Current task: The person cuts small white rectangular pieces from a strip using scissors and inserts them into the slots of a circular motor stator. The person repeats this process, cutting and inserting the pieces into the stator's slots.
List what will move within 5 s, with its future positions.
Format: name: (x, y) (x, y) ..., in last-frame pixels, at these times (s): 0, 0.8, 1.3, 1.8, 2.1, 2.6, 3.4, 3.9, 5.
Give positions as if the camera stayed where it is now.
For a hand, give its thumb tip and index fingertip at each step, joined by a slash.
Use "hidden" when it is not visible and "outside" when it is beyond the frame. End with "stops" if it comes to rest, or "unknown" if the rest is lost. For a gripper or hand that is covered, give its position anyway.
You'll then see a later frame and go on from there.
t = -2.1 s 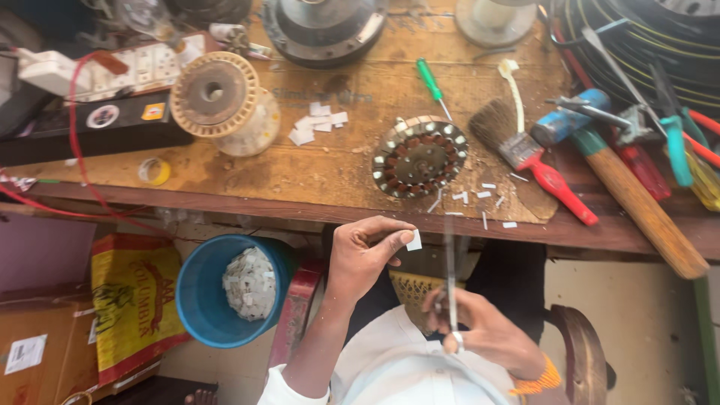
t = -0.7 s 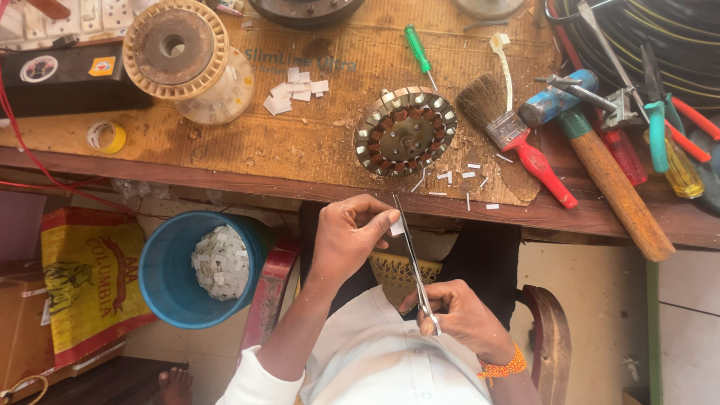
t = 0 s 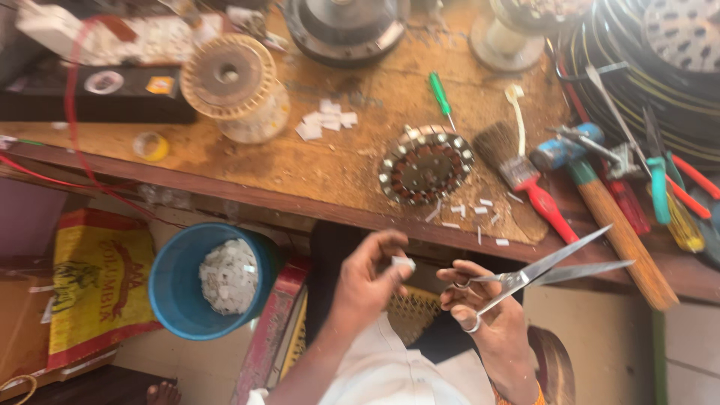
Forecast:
metal scissors: (526, 275) (501, 289) (488, 276) (487, 279) (471, 275) (424, 305) (424, 304) (422, 307) (433, 310)
small white paper piece: (403, 264) (418, 293) (426, 297) (436, 293) (422, 289) (408, 275) (404, 268) (399, 268) (419, 272)
left hand: (408, 267)/(408, 247) (423, 291)/(424, 282) (423, 298)/(424, 294) (429, 298)/(430, 288) (417, 284)/(419, 276) (407, 266)/(409, 266) (400, 259)/(403, 262) (396, 257)/(398, 260) (413, 272)/(415, 264)
right hand: (458, 311)/(460, 269) (435, 303)/(444, 296) (430, 308)/(439, 294) (428, 296)/(442, 286) (431, 315)/(432, 292) (431, 380)/(414, 346) (436, 370)/(416, 345) (435, 375)/(422, 356) (426, 373)/(416, 336)

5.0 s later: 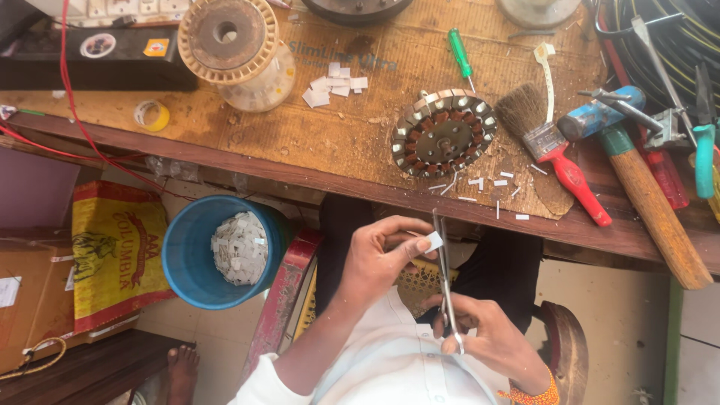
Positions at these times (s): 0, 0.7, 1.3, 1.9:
metal scissors: (446, 281) (441, 293) (437, 287) (555, 187)
small white paper piece: (433, 242) (423, 250) (421, 245) (412, 249)
left hand: (426, 243)/(428, 234) (421, 245)/(422, 247) (418, 236)/(419, 240) (407, 249)/(404, 250)
right hand: (437, 344)/(427, 307) (449, 356)/(428, 330) (440, 351)/(429, 333) (565, 237)/(590, 216)

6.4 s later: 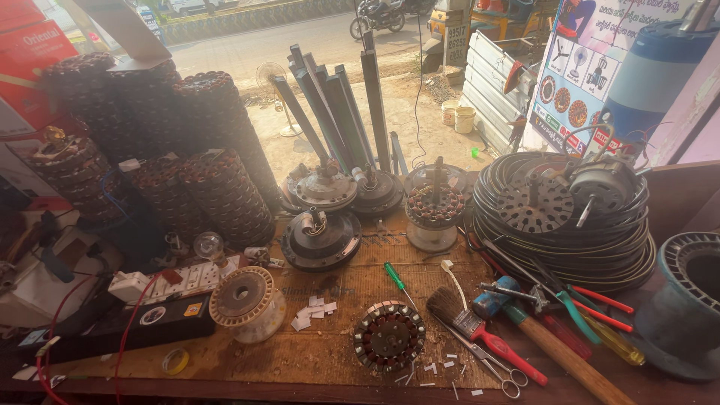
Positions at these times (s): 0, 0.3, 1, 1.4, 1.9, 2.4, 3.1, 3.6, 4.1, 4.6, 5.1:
circular motor stator with copper coils and white inserts: (389, 336) (389, 336) (401, 328) (411, 335) (410, 336) (408, 337) (412, 337) (411, 336) (410, 334) (413, 331) (406, 334)
small white paper piece: hidden hidden outside (425, 337) (420, 340) (413, 336) stops

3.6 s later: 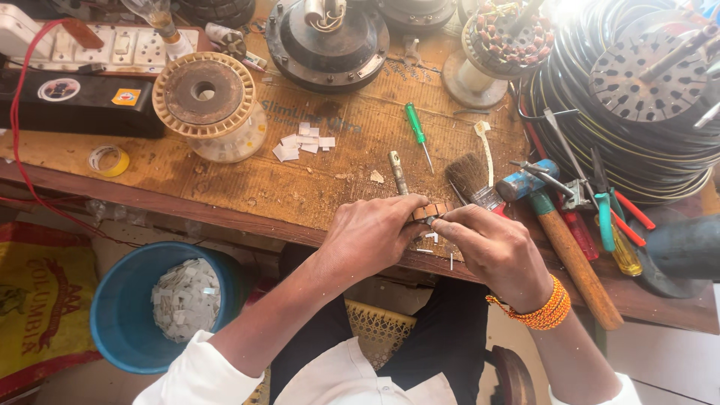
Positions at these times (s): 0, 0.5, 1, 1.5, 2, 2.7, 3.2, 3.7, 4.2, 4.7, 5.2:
circular motor stator with copper coils and white inserts: (425, 214) (426, 213) (429, 209) (420, 210) (427, 213) (430, 211) (432, 211) (428, 207) (421, 220) (416, 218) (408, 232)
small white paper piece: (430, 222) (431, 220) (430, 217) (430, 215) (435, 221) (432, 220) hidden hidden hidden hidden (402, 241)
left hand: (425, 228)/(423, 200) (427, 226)/(419, 211) (426, 227)/(413, 213) (423, 220)/(416, 211) (426, 227)/(422, 211) (425, 226)/(412, 216) (416, 227)/(406, 217) (419, 226)/(409, 214) (414, 232)/(416, 211) (413, 232)/(428, 213) (399, 246)/(429, 215)
right hand: (460, 238)/(437, 221) (450, 225)/(441, 216) (449, 225)/(439, 216) (443, 216)/(441, 209) (453, 237)/(445, 220) (446, 237)/(438, 219) (441, 238)/(430, 221) (446, 242)/(425, 220) (438, 241)/(419, 223) (432, 243)/(415, 226) (414, 245)/(412, 235)

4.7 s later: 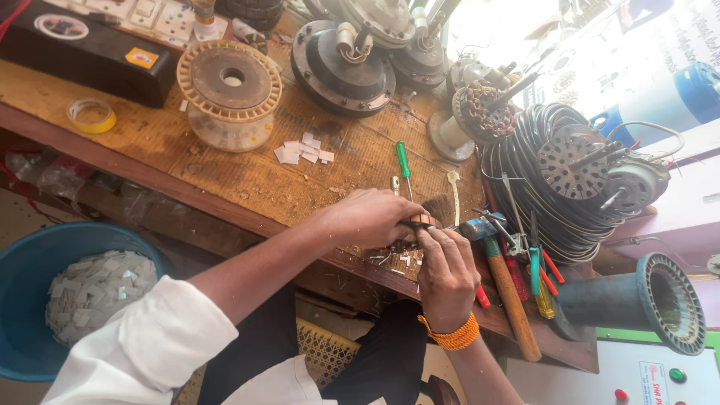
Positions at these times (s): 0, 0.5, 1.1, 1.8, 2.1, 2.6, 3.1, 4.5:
circular motor stator with copper coils and white inserts: (413, 227) (407, 237) (403, 230) (410, 241) (415, 239) (415, 243) (417, 245) (406, 253)
small white paper piece: hidden (409, 241) (404, 237) (412, 248) (416, 246) (418, 251) (418, 253) hidden
left hand: (412, 238)/(423, 225) (400, 247)/(428, 226) (406, 243)/(396, 216) (407, 251)/(405, 228) (430, 253)/(412, 225) (422, 255)/(411, 230) (418, 259)/(416, 232) (406, 265)/(403, 232)
right hand: (430, 248)/(423, 230) (418, 246)/(422, 236) (414, 244)/(424, 217) (415, 250)/(422, 233) (417, 249)/(422, 233) (415, 259)/(421, 238) (420, 254)/(422, 241) (411, 269)/(422, 243)

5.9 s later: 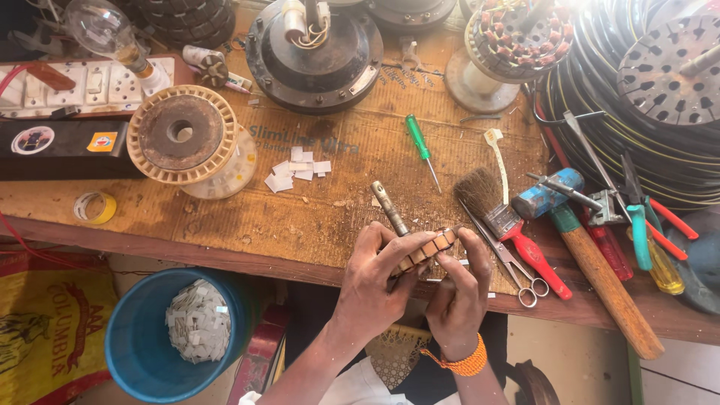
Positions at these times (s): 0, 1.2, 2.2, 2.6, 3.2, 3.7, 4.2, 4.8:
metal scissors: (503, 254) (503, 254) (503, 254) (503, 254) (503, 254) (503, 254) (503, 254) (527, 282)
circular motor stator with copper coils and white inserts: (419, 252) (413, 240) (418, 239) (406, 238) (411, 244) (423, 221) (399, 204) (399, 204)
left hand: (420, 268)/(429, 231) (411, 256)/(419, 228) (412, 261)/(418, 237) (412, 257)/(418, 234) (406, 258)/(418, 237) (419, 244)/(427, 210) (312, 167)/(301, 158) (266, 191)/(258, 190)
right hand: (455, 271)/(448, 255) (440, 260)/(430, 254) (515, 297)/(494, 282) (447, 276)/(431, 263) (435, 247)/(434, 266) (544, 297)/(532, 285) (542, 283)/(551, 279) (534, 313)/(556, 272)

